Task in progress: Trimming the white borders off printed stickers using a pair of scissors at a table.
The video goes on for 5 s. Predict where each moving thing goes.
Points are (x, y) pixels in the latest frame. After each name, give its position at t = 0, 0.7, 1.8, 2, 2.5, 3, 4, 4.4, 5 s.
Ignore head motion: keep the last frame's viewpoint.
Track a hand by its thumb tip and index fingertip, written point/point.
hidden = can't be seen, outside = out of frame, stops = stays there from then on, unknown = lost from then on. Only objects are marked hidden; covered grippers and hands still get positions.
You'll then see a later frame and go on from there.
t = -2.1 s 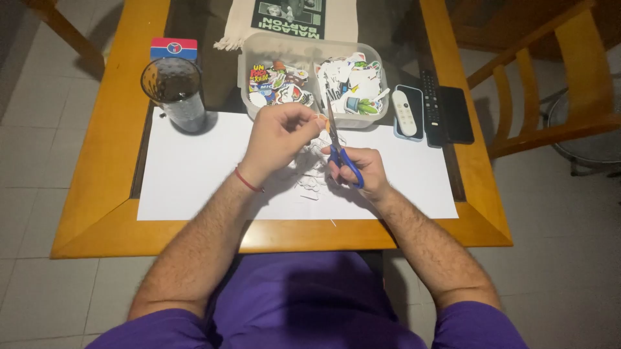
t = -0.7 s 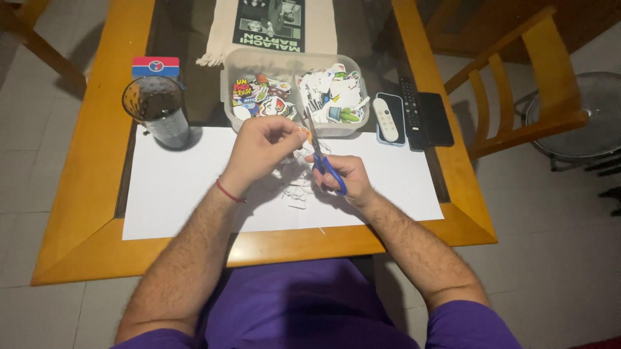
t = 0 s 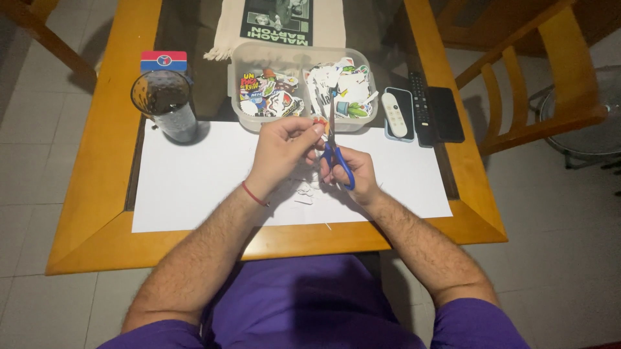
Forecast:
small orange and red sticker: (322, 123) (316, 125) (311, 132) (315, 133) (314, 133) (313, 132) (312, 132) (311, 133) (313, 137)
left hand: (321, 126)/(322, 128) (315, 128)/(315, 128) (307, 135)/(308, 137) (313, 138)/(313, 139) (312, 137)/(312, 138) (308, 135)/(309, 137) (307, 136)/(308, 139) (306, 135)/(308, 138) (312, 141)/(312, 143)
right hand: (329, 164)/(320, 173) (329, 167)/(315, 159) (328, 175)/(315, 158) (335, 173)/(314, 156) (333, 173)/(314, 156) (332, 171)/(315, 155) (330, 173)/(315, 157) (329, 174)/(314, 158) (334, 176)/(315, 160)

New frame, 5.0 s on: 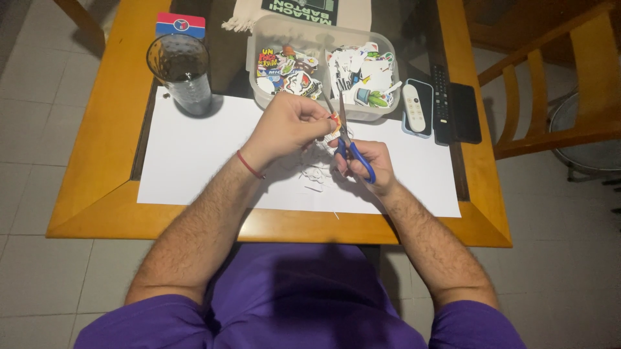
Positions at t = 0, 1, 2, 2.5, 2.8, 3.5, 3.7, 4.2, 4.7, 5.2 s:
small orange and red sticker: (335, 121) (343, 121) (340, 114) (336, 115) (332, 116) (331, 102) (334, 95) (343, 102) stops
left hand: (333, 125)/(332, 127) (344, 124)/(343, 131) (338, 110)/(338, 113) (332, 114)/(333, 115) (331, 115)/(331, 116) (339, 112)/(335, 109) (338, 103)/(337, 100) (342, 109)/(342, 111) (351, 116)/(352, 122) (345, 113)/(343, 114)
right hand: (351, 163)/(331, 145) (351, 160)/(337, 164) (347, 155)/(332, 141) (345, 155)/(333, 140) (346, 158)/(334, 143) (343, 156)/(334, 137) (341, 153)/(333, 135) (343, 154)/(329, 146) stops

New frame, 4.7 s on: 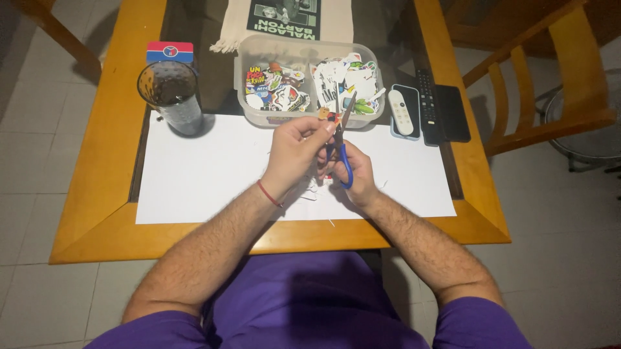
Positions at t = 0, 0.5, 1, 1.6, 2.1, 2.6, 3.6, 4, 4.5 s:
left hand: (334, 126)/(336, 131) (328, 123)/(327, 124) (331, 129)/(324, 119) (323, 118)/(327, 116) (321, 117)/(323, 119) (323, 116)/(324, 119) (319, 120)/(320, 122) (315, 122)/(318, 128) (308, 124)/(310, 130)

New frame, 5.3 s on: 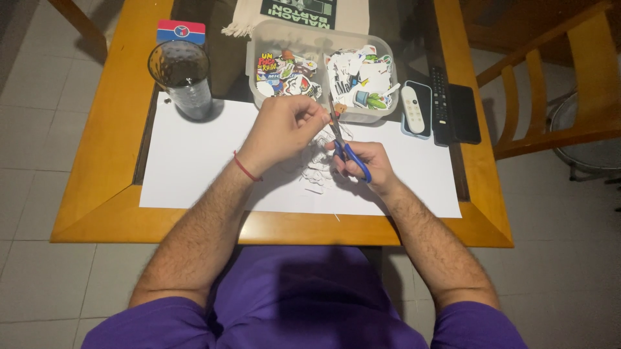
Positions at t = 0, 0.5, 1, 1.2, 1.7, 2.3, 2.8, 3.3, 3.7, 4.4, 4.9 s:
left hand: (320, 115)/(323, 120) (332, 112)/(333, 117) (332, 110)/(334, 116) (330, 111)/(331, 118) (331, 115)/(333, 120) (342, 118)/(345, 121) (341, 118)/(344, 123) (340, 121)/(337, 118) (337, 106)/(336, 110) (332, 112)/(321, 89) (333, 107)/(327, 101)
right hand: (343, 163)/(326, 150) (346, 157)/(327, 144) (347, 156)/(329, 140) (348, 159)/(330, 142) (346, 159)/(328, 142) (351, 160)/(330, 150) (348, 158)/(333, 152) (347, 156)/(334, 163) (342, 160)/(327, 143) stops

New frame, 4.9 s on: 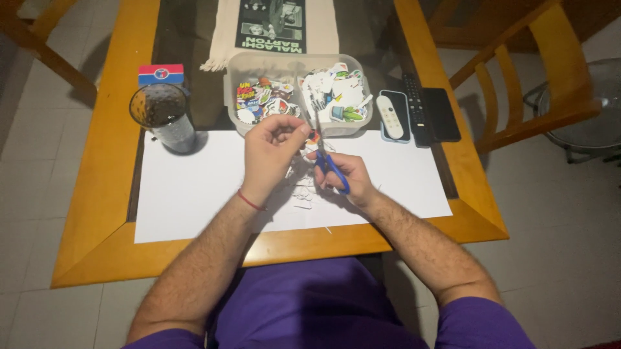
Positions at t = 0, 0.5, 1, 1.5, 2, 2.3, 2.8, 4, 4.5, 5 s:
small orange and red sticker: (311, 139) (318, 139) (319, 140) (323, 139) (324, 135) (323, 134) (323, 135) (313, 132) (317, 138) (319, 141)
left hand: (306, 127)/(301, 122) (311, 131)/(307, 124) (318, 134)/(315, 125) (322, 141)/(318, 134) (324, 139)/(319, 135) (323, 138)/(318, 135) (322, 138)/(317, 133) (307, 128)/(311, 126) (312, 129)/(313, 130) (314, 132)/(316, 132)
right hand: (323, 176)/(308, 160) (333, 173)/(307, 160) (332, 172)/(313, 171) (331, 171)/(317, 177) (329, 169)/(316, 177) (329, 170)/(318, 177) (325, 171)/(319, 179) (317, 176)/(309, 159) (325, 177)/(313, 172) (328, 176)/(317, 178)

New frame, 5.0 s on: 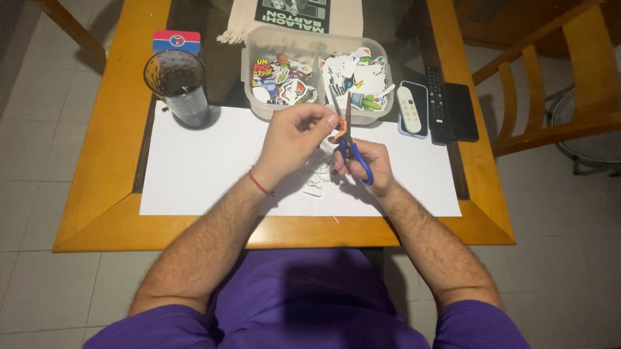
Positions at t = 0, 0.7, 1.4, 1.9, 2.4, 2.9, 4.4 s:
small orange and red sticker: (340, 127) (338, 127) (322, 104) (319, 101) (319, 101) (326, 114) (340, 125)
left hand: (336, 117)/(337, 117) (334, 116)/(335, 118) (314, 100)/(318, 101) (310, 97)/(315, 100) (311, 97)/(315, 98) (325, 105)/(323, 106) (334, 116)/(337, 117)
right hand: (347, 164)/(333, 165) (346, 161)/(332, 164) (360, 168)/(331, 148) (362, 169)/(332, 150) (361, 169)/(332, 151) (354, 168)/(330, 149) (341, 159)/(330, 166)

